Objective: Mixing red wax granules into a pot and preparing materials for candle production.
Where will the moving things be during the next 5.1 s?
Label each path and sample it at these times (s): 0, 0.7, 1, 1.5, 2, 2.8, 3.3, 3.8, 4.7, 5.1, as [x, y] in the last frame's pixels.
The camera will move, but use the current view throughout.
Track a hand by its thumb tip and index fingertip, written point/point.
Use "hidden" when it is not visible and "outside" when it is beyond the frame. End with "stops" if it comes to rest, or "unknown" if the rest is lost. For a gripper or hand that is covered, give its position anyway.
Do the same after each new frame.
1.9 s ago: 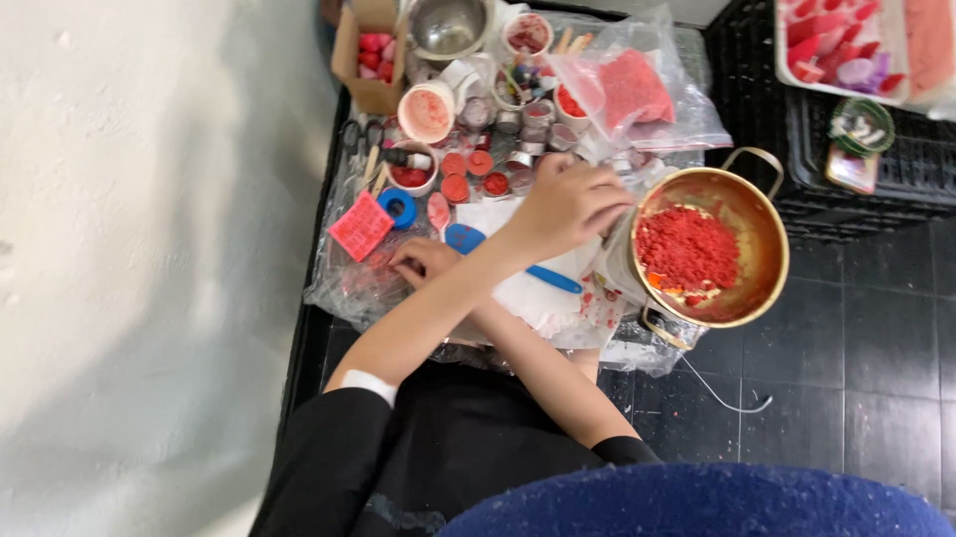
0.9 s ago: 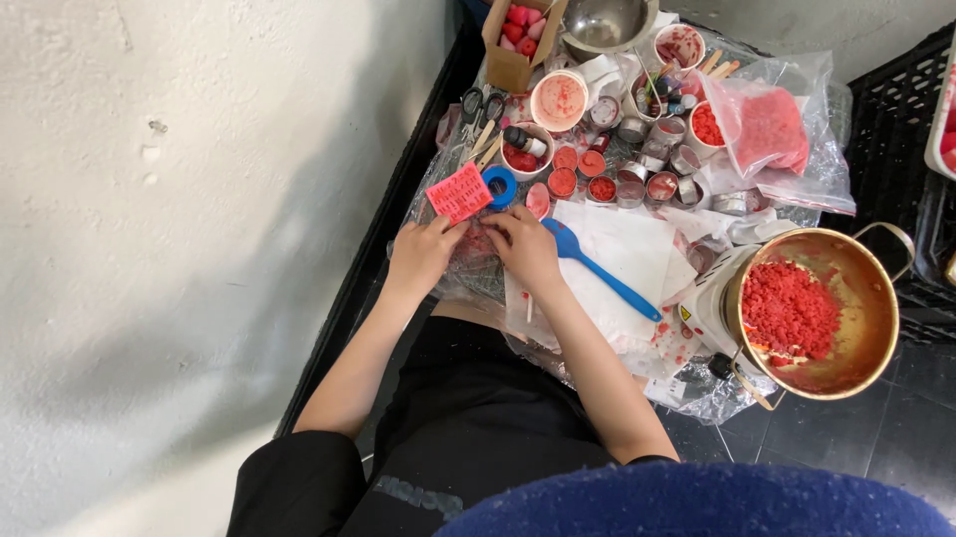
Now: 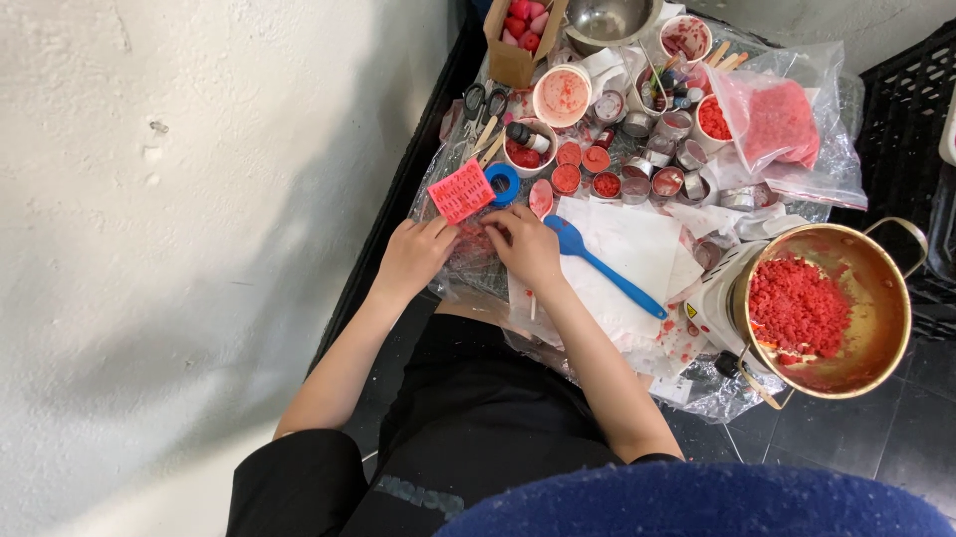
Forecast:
tiny red wax scrap: hidden hidden hidden hidden hidden hidden hidden hidden [537, 236] [599, 248]
left hand: [456, 243]/[452, 236] [452, 254]/[449, 247] [452, 254]/[446, 246] [464, 236]/[458, 231] [460, 232]/[457, 233] [469, 243]/[467, 236] [475, 240]/[470, 235] [473, 237]/[469, 235] [531, 241]/[523, 211] [593, 241]/[593, 218]
right hand: [488, 231]/[486, 221] [467, 230]/[472, 223] [473, 233]/[473, 224] [475, 232]/[479, 226] [477, 233]/[479, 226] [478, 239]/[482, 231] [483, 239]/[487, 231] [487, 235]/[491, 228] [548, 239]/[544, 240] [617, 250]/[607, 249]

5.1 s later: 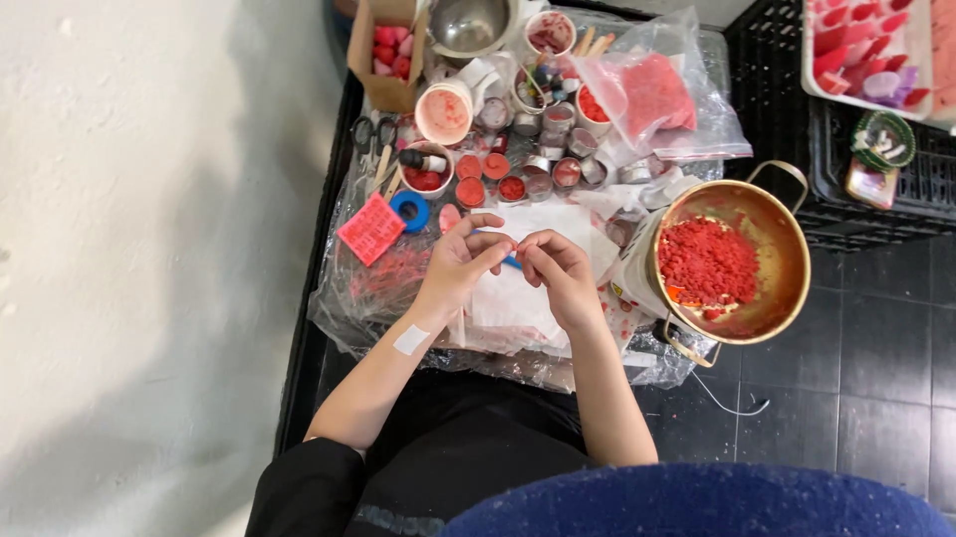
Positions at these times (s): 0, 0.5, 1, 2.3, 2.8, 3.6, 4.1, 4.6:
tiny red wax scrap: [514, 251] [530, 244] [542, 241] [674, 283] [677, 284] [677, 275] [665, 262] [657, 262]
left hand: [504, 246]/[501, 223] [524, 246]/[503, 230] [536, 243]/[510, 228] [668, 287]/[641, 280] [672, 289]/[637, 283] [668, 279]/[634, 272] [656, 267]/[618, 258] [647, 266]/[609, 255]
right hand: [530, 249]/[522, 250] [546, 251]/[533, 248] [701, 256]/[708, 257] [668, 289]/[692, 268] [673, 292]/[702, 271] [687, 305]/[709, 281] [722, 282]/[727, 272] [724, 283]/[741, 271]

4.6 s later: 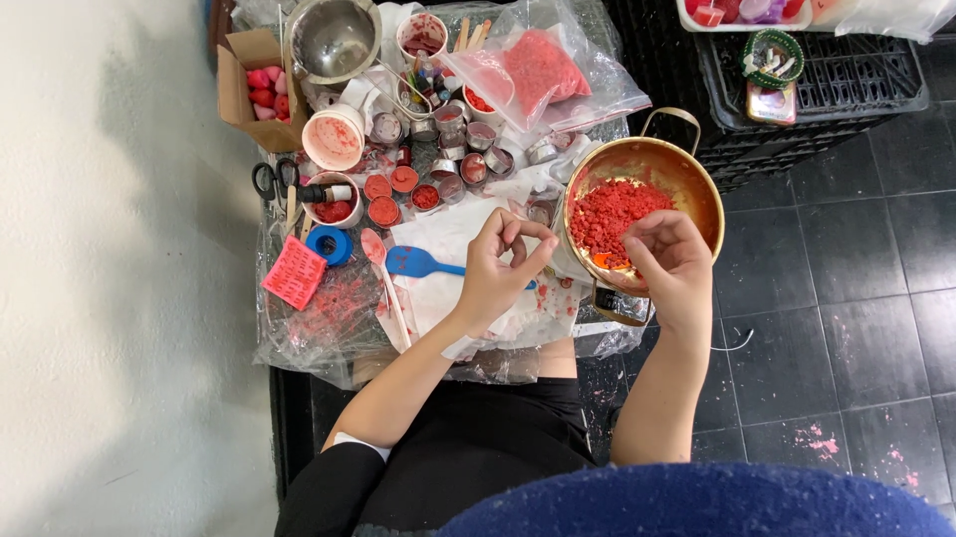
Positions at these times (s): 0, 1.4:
left hand: [550, 245]/[512, 245] [288, 272]/[281, 274]
right hand: [630, 240]/[641, 225] [586, 239]/[607, 198]

